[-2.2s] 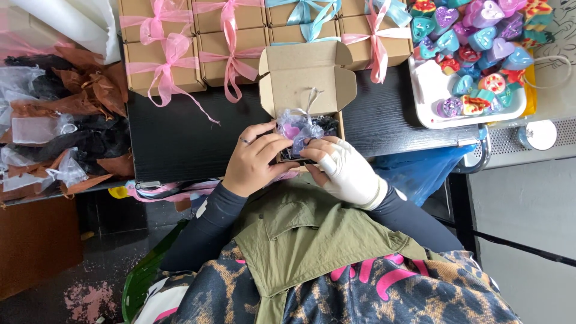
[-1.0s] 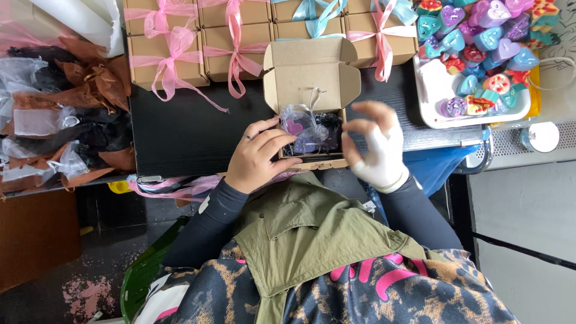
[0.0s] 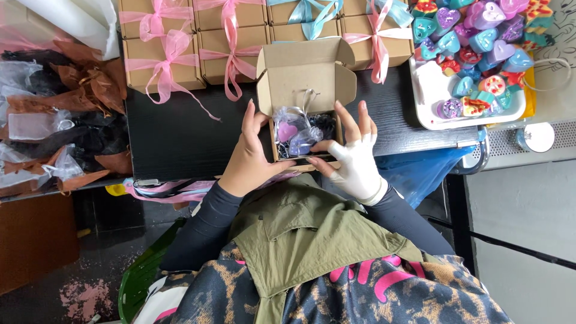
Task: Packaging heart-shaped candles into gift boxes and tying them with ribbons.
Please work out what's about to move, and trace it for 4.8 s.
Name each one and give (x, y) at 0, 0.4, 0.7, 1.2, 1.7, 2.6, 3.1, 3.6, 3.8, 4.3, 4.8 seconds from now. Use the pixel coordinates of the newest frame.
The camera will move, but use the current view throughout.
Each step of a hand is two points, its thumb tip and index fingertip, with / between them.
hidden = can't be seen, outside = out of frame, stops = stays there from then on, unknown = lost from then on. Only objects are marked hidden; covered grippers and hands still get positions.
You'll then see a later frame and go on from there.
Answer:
small kraft cardboard gift box: (306, 130) (306, 127) (303, 126) (301, 126) (303, 149) (311, 163) (301, 152) (292, 127) (302, 111) (301, 106) (301, 106)
sheer pink ribbon: hidden hidden hidden hidden hidden hidden hidden hidden hidden (171, 199) (164, 209)
left hand: (293, 165)/(249, 103) (290, 160)/(245, 104) (292, 162)/(262, 105) (289, 157)/(267, 119) (279, 160)/(270, 134) (296, 186)/(265, 130) (279, 173)/(287, 163) (248, 162)/(228, 133) (150, 164)/(124, 157) (139, 193)/(132, 194) (134, 195)/(120, 190)
right hand: (311, 161)/(316, 153) (278, 179)/(268, 148) (289, 180)/(282, 151) (327, 148)/(337, 101) (321, 175)/(329, 128) (333, 168)/(357, 114) (322, 174)/(325, 160) (303, 167)/(296, 143) (308, 146)/(311, 126) (310, 134)/(313, 119) (310, 134)/(312, 117)

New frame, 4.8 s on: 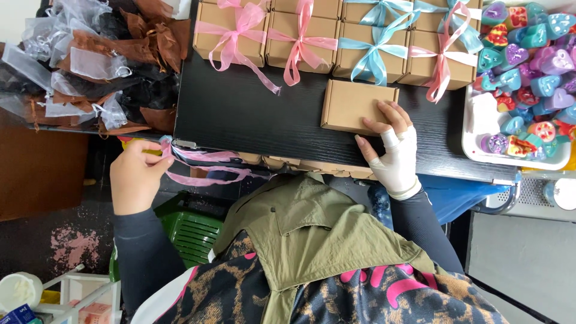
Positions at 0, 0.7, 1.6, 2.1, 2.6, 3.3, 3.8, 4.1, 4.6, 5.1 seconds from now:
small kraft cardboard gift box: (359, 108) (359, 108) (359, 108) (359, 108) (359, 108) (360, 104) (359, 124) (330, 131) (338, 162) (319, 148)
sheer pink ribbon: (193, 178) (198, 164) (280, 157) (372, 185) (366, 175) (308, 188) (320, 170) (308, 185) (332, 167) (356, 149)
left hand: (170, 157)/(157, 149) (138, 135)/(128, 144) (320, 194)/(320, 197) (284, 169)/(288, 171) (253, 162)/(268, 166) (266, 198)/(282, 200) (317, 159)/(329, 160) (318, 136)/(323, 131) (323, 157)/(322, 116) (314, 145)/(299, 102)
right hand: (358, 138)/(367, 122) (358, 138)/(366, 121) (325, 207)/(328, 198) (471, 201)/(468, 206) (473, 187)/(482, 189) (369, 133)/(384, 84) (348, 159)/(389, 115) (322, 176)/(369, 134) (356, 157)/(334, 157) (369, 140)/(366, 152)

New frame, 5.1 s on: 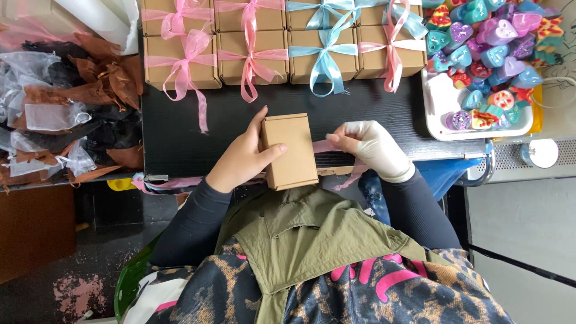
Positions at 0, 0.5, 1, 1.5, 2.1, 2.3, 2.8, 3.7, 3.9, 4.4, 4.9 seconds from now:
small kraft cardboard gift box: (289, 151) (292, 145) (292, 145) (290, 143) (284, 147) (284, 146) (285, 144) (303, 140) (304, 139) (316, 137) (326, 139)
sheer pink ribbon: (324, 146) (324, 142) (312, 139) (341, 132) (350, 139) (351, 143) (351, 145) (337, 129) (331, 128) (316, 157) (318, 146)
left hand: (283, 149)/(263, 109) (263, 149)/(254, 100) (313, 157)/(307, 106) (308, 183)/(319, 110) (299, 186)/(316, 136) (300, 184)/(311, 139) (300, 182)/(306, 136) (335, 158)/(333, 132) (324, 142)/(333, 121) (321, 134)/(302, 95) (308, 141)/(310, 107)
right hand: (334, 136)/(334, 148) (330, 139)/(340, 124) (310, 125)/(297, 130) (367, 109)/(348, 105) (394, 116)/(380, 113) (393, 148)/(401, 102) (430, 138)/(416, 103) (270, 204)/(252, 201) (270, 214)/(249, 199) (316, 113)/(325, 85) (344, 130)/(351, 121)

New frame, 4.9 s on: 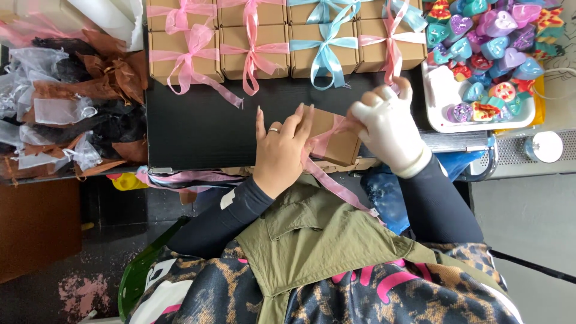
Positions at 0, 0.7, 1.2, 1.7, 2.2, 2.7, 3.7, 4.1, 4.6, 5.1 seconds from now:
small kraft cardboard gift box: (328, 137) (327, 150) (348, 155) (398, 140) (350, 145) (318, 145) (313, 136) stops
sheer pink ribbon: (320, 144) (323, 151) (349, 157) (369, 152) (355, 146) (319, 148) (319, 133) (323, 135) (313, 134) (319, 135)
left hand: (310, 138)/(311, 105) (300, 142)/(308, 113) (289, 143)/(297, 138) (316, 187)/(325, 186) (303, 172)/(317, 156) (299, 146)/(292, 125) (318, 160)/(309, 137) (320, 160)/(317, 133) (280, 115)/(273, 112) (317, 140)/(309, 129)
right hand: (345, 127)/(352, 118) (345, 162)/(346, 173) (382, 156)/(376, 171) (372, 151)/(352, 142) (391, 144)/(370, 140) (348, 143)/(342, 149) (342, 121)/(347, 136) (341, 124)/(346, 138) (344, 124)/(344, 137) (347, 133)/(346, 148)

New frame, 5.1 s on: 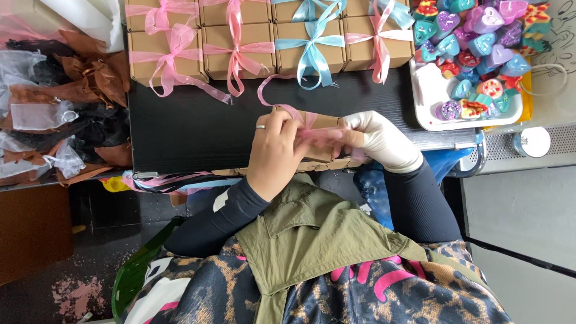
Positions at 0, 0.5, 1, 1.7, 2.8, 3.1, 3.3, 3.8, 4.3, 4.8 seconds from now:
small kraft cardboard gift box: (306, 137) (310, 139) (310, 139) (314, 140) (317, 142) (303, 128) (304, 129) (304, 129) (305, 136) (302, 136)
sheer pink ribbon: (311, 134) (316, 122) (314, 128) (315, 133) (319, 133) (302, 131) (302, 130) (306, 133) (304, 137) (302, 139)
left hand: (309, 139)/(300, 128) (312, 135)/(303, 132) (316, 142)/(306, 137) (315, 140)/(310, 137) (317, 150)/(306, 127) (291, 143)/(294, 109) (292, 135)/(279, 123) (278, 145)/(265, 149) (271, 152)/(260, 154) (289, 164)/(290, 159)
right hand: (339, 131)/(339, 146) (358, 84)/(375, 73) (315, 153)/(321, 135) (337, 149)/(340, 150) (338, 146)/(342, 134) (332, 154)/(342, 149) (334, 136)/(350, 124) (327, 127)/(347, 132) (329, 134)/(312, 133) (329, 141)/(309, 135)

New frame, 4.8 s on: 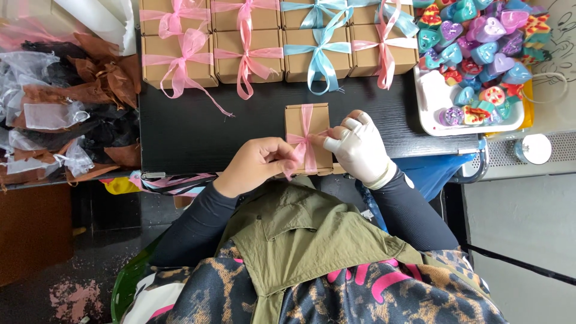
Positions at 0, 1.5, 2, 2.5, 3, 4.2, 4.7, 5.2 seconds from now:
left hand: (293, 165)/(294, 161) (305, 146)/(317, 129) (296, 140)/(305, 129) (298, 141)/(308, 138) (303, 141)/(297, 117) (281, 151)/(265, 136) (278, 156)/(260, 131) (274, 156)/(266, 132)
right hand: (332, 144)/(313, 137) (343, 120)/(340, 134) (309, 159)/(313, 151) (314, 142)/(320, 135) (308, 154)/(312, 133) (333, 128)/(339, 128) (336, 126)/(341, 124) (313, 166)/(318, 122)

